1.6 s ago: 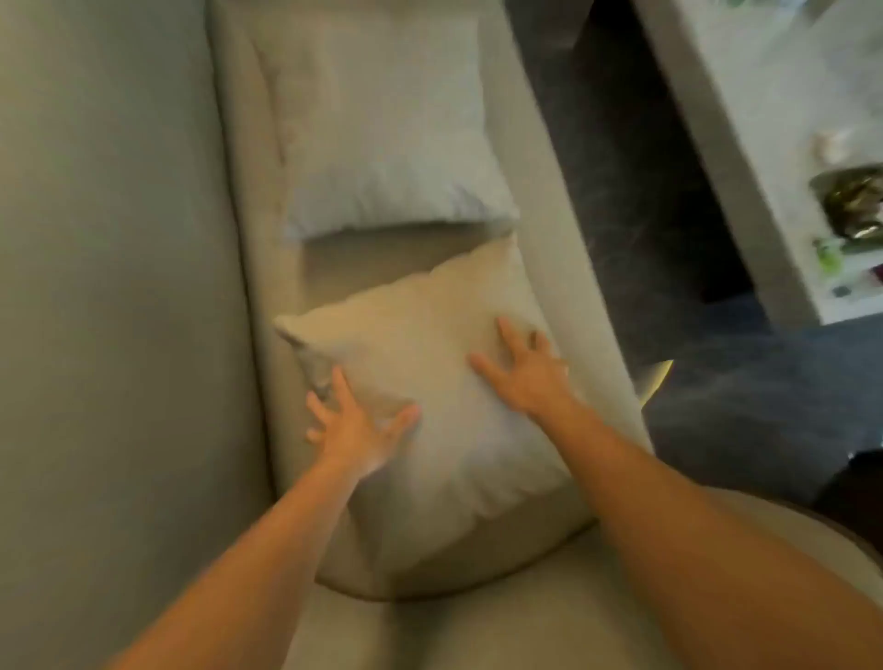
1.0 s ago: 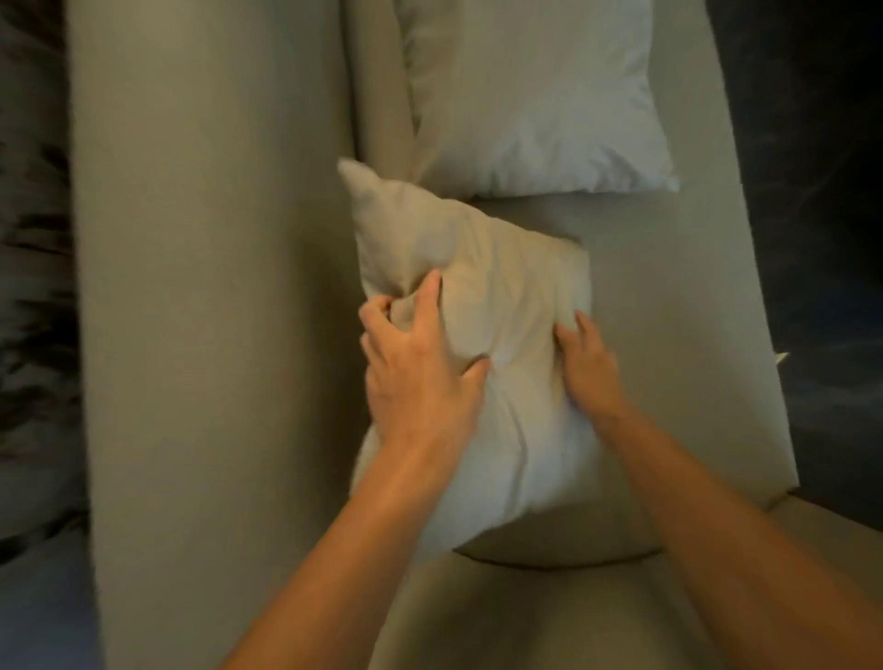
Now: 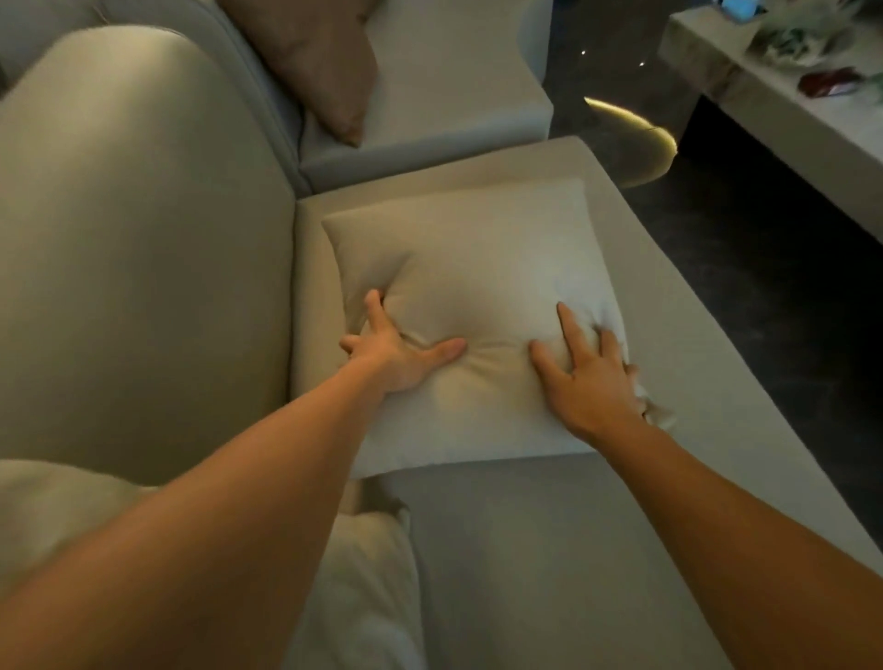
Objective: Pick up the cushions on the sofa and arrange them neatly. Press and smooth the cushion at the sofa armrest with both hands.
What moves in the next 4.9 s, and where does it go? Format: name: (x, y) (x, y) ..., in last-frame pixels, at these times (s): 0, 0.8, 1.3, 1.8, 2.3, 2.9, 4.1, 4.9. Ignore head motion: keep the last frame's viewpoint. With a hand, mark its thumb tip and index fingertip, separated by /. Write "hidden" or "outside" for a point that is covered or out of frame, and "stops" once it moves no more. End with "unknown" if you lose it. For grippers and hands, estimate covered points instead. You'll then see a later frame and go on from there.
light grey square cushion: (476, 318) (215, 177) (227, 221) stops
beige curved sofa: (510, 539) (510, 539) (510, 539) (510, 539) (510, 539) outside outside outside
left hand: (467, 342)/(372, 294) (246, 252)/(207, 177) (238, 272)/(214, 203) outside unknown
right hand: (533, 345)/(562, 307) (254, 248)/(302, 238) (325, 339)/(333, 312) outside unknown

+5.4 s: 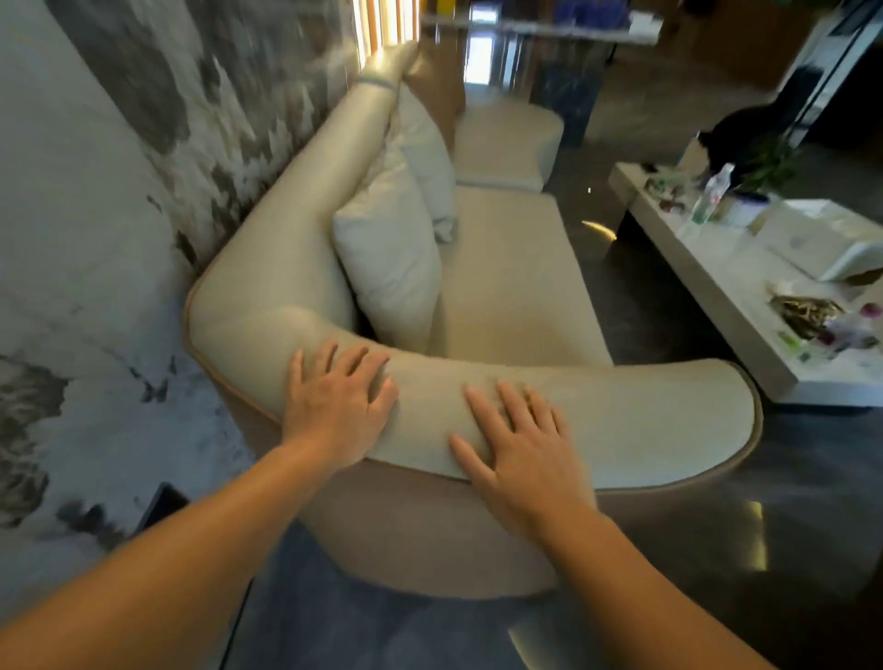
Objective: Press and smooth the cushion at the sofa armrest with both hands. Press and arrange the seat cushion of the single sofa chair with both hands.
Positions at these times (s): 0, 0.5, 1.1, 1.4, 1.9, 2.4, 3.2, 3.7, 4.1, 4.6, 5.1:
beige curved sofa: (462, 332) (476, 325) (471, 293) (449, 290) (438, 321) (448, 328) (412, 300) (406, 291) (454, 321) stops
left hand: (391, 375)/(387, 349) (444, 447)/(420, 392) (423, 333)/(393, 339) (428, 332)/(405, 338) (438, 340)/(407, 342) (387, 412)/(383, 375) (363, 370)/(363, 343) (366, 366)/(362, 338) (266, 656)/(274, 584) unknown
right hand: (456, 438)/(467, 381) (504, 515)/(525, 440) (478, 405)/(490, 360) (477, 358)/(494, 322) (488, 379)/(494, 348) (511, 383)/(518, 358) (473, 345)/(489, 333) (489, 378)/(501, 346) outside/(664, 640) unknown

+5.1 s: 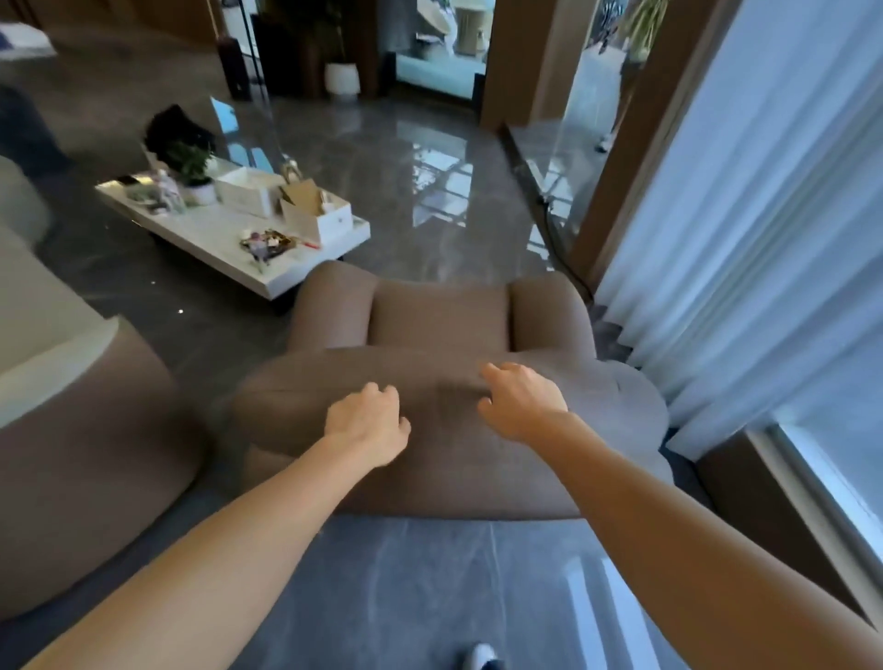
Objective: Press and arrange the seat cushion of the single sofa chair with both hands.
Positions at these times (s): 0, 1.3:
left hand: (404, 413)/(389, 408) (612, 344)/(587, 337)
right hand: (490, 395)/(491, 384) (644, 334)/(627, 322)

